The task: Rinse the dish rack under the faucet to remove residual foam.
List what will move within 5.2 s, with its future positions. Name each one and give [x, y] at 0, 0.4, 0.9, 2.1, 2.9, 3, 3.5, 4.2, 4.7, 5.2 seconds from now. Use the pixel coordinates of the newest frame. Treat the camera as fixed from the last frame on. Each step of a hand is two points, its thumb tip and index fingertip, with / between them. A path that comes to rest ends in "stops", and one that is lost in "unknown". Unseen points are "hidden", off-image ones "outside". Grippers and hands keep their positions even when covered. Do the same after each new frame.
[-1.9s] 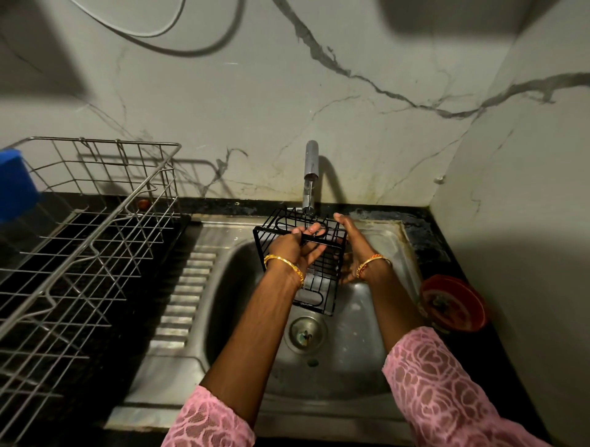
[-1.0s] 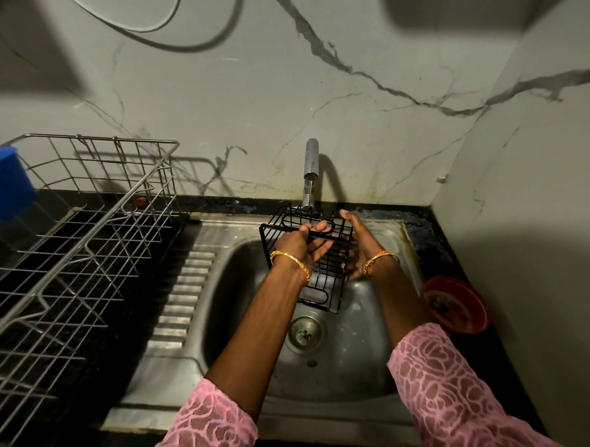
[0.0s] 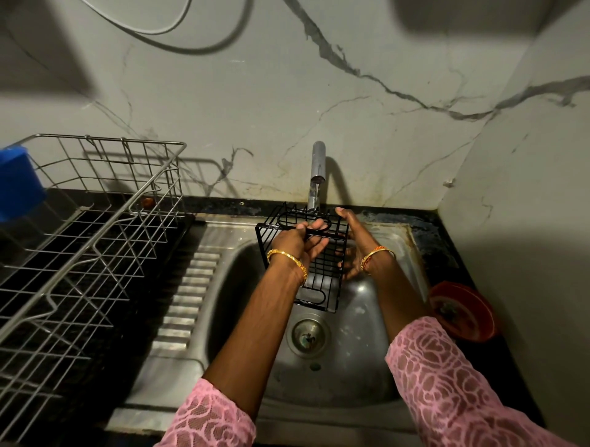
black wire dish rack: [307, 254] [305, 256] [302, 254] [295, 253] [293, 248] [291, 248] [284, 244] [289, 244] [290, 249] [278, 245]
left hand: [302, 233]/[310, 225] [301, 233]/[310, 226] [299, 227]/[307, 222] [291, 226]/[297, 220] [295, 224]/[298, 219] [299, 222]/[299, 216] [297, 216]/[287, 207] [301, 216]/[293, 208] [286, 221]/[280, 219] [261, 216]/[257, 208]
right hand: [333, 207]/[337, 223] [331, 208]/[334, 225] [328, 204]/[330, 224] [318, 201]/[326, 221] [320, 201]/[327, 215] [318, 204]/[324, 216] [324, 200]/[315, 226] [330, 208]/[323, 228] [342, 260]/[335, 275] [324, 239]/[320, 259]

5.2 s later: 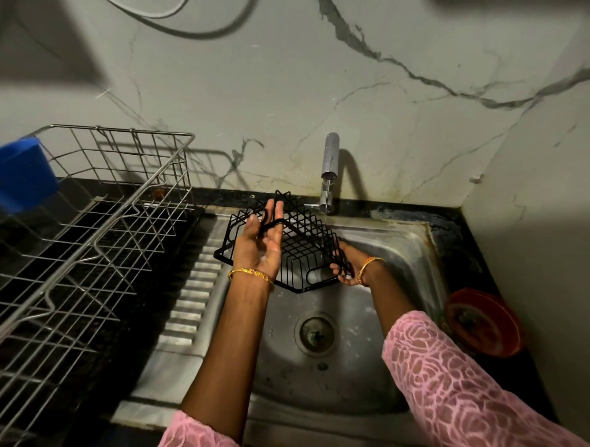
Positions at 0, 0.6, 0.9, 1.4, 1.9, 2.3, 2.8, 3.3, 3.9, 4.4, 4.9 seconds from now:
black wire dish rack: [286, 243] [278, 248] [276, 253] [282, 252] [315, 248] [322, 244] [333, 252] [347, 268] [359, 272] [354, 270] [338, 262]
left hand: [267, 214]/[264, 205] [258, 201]/[261, 197] [263, 198]/[264, 193] [275, 190]/[280, 185] [268, 200]/[275, 197] [269, 201]/[278, 203] [277, 217]/[287, 218] [290, 230]/[303, 232] [305, 227]/[320, 248] [317, 220]/[324, 224] [303, 235]/[310, 224]
right hand: [336, 237]/[331, 258] [324, 233]/[322, 259] [321, 242]/[321, 266] [325, 249]/[325, 270] [358, 240]/[356, 245] [368, 235]/[373, 240] [386, 233]/[399, 239] [398, 248]/[413, 250] [415, 261]/[427, 265] [400, 293]/[395, 296] [379, 298]/[369, 297]

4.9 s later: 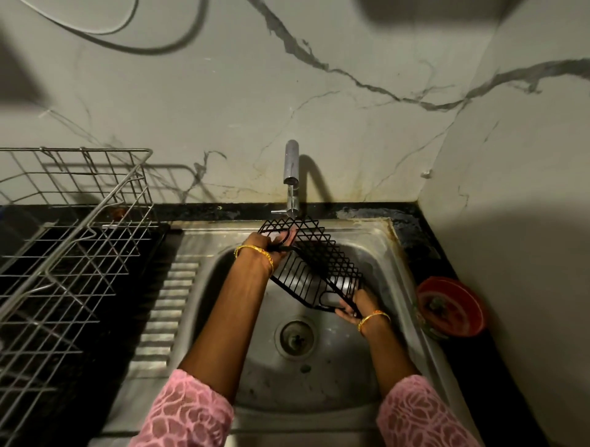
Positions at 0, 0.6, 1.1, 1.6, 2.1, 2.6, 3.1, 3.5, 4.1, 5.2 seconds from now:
black wire dish rack: [309, 264] [291, 274] [300, 262] [294, 254] [295, 262] [289, 256] [266, 246] [285, 255] [274, 255] [274, 286]
left hand: [272, 241]/[279, 230] [237, 236]/[247, 240] [274, 226]/[264, 223] [290, 217]/[271, 209] [301, 211]/[313, 213] [284, 202]/[298, 199] [256, 201]/[279, 196] [260, 205]/[292, 201] [251, 212]/[279, 208] [241, 245]/[248, 246]
right hand: [352, 294]/[342, 294] [323, 239]/[323, 249] [332, 223]/[339, 227] [335, 242]/[341, 250] [346, 266]/[344, 269] [339, 257]/[338, 260] [317, 217]/[312, 220] [297, 215]/[277, 215] [298, 239]/[288, 239] [318, 246]/[317, 254]

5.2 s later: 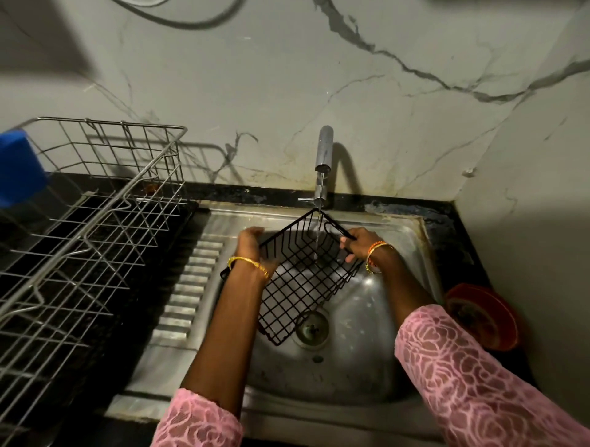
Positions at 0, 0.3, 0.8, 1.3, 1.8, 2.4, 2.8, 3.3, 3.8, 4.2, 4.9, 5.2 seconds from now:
black wire dish rack: [295, 274] [299, 281] [286, 270] [269, 260] [270, 246] [261, 247] [274, 250] [311, 264] [319, 272] [317, 277] [313, 280] [308, 276]
left hand: [267, 229]/[274, 231] [247, 246]/[241, 245] [274, 234]/[232, 233] [268, 215]/[224, 204] [260, 215]/[224, 196] [245, 229]/[221, 211] [215, 244]/[208, 242] [243, 269]/[267, 274] [275, 253]/[299, 262] [287, 255]/[285, 257] [262, 253]/[275, 279] [257, 241]/[270, 268]
right hand: [343, 238]/[342, 246] [347, 254]/[345, 255] [326, 278]/[324, 284] [325, 251]/[316, 247] [329, 229]/[315, 232] [322, 232]/[317, 251] [335, 225]/[335, 232] [365, 235]/[353, 226] [362, 284]/[349, 240] [375, 273]/[367, 275] [358, 278]/[346, 275] [353, 250]/[337, 253]

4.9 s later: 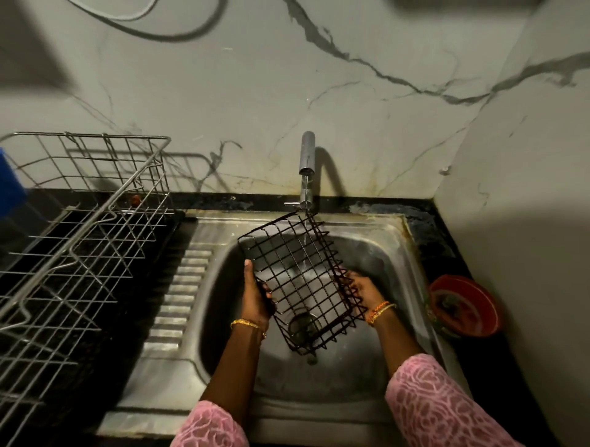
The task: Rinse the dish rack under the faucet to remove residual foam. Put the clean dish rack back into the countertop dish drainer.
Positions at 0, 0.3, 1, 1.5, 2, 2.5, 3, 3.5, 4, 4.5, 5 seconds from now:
black wire dish rack: [302, 281] [297, 278] [310, 274] [296, 284] [291, 284] [291, 285] [263, 293] [60, 172] outside outside [14, 281]
chrome faucet handle: [293, 204] [293, 204] [293, 204] [293, 203] [304, 198] stops
left hand: [251, 258]/[265, 283] [246, 246]/[259, 273] [270, 231]/[275, 261] [257, 245]/[263, 273] [252, 248]/[258, 276] [241, 251]/[249, 282] [188, 260]/[243, 271] outside outside outside outside
right hand: [346, 277]/[335, 275] [340, 250]/[325, 253] [310, 200]/[299, 199] [294, 219]/[301, 199] [299, 190]/[302, 196] [313, 253]/[312, 257] [270, 302]/[303, 259] outside/[138, 145] outside [20, 271]/[28, 271] [52, 266]/[52, 267]

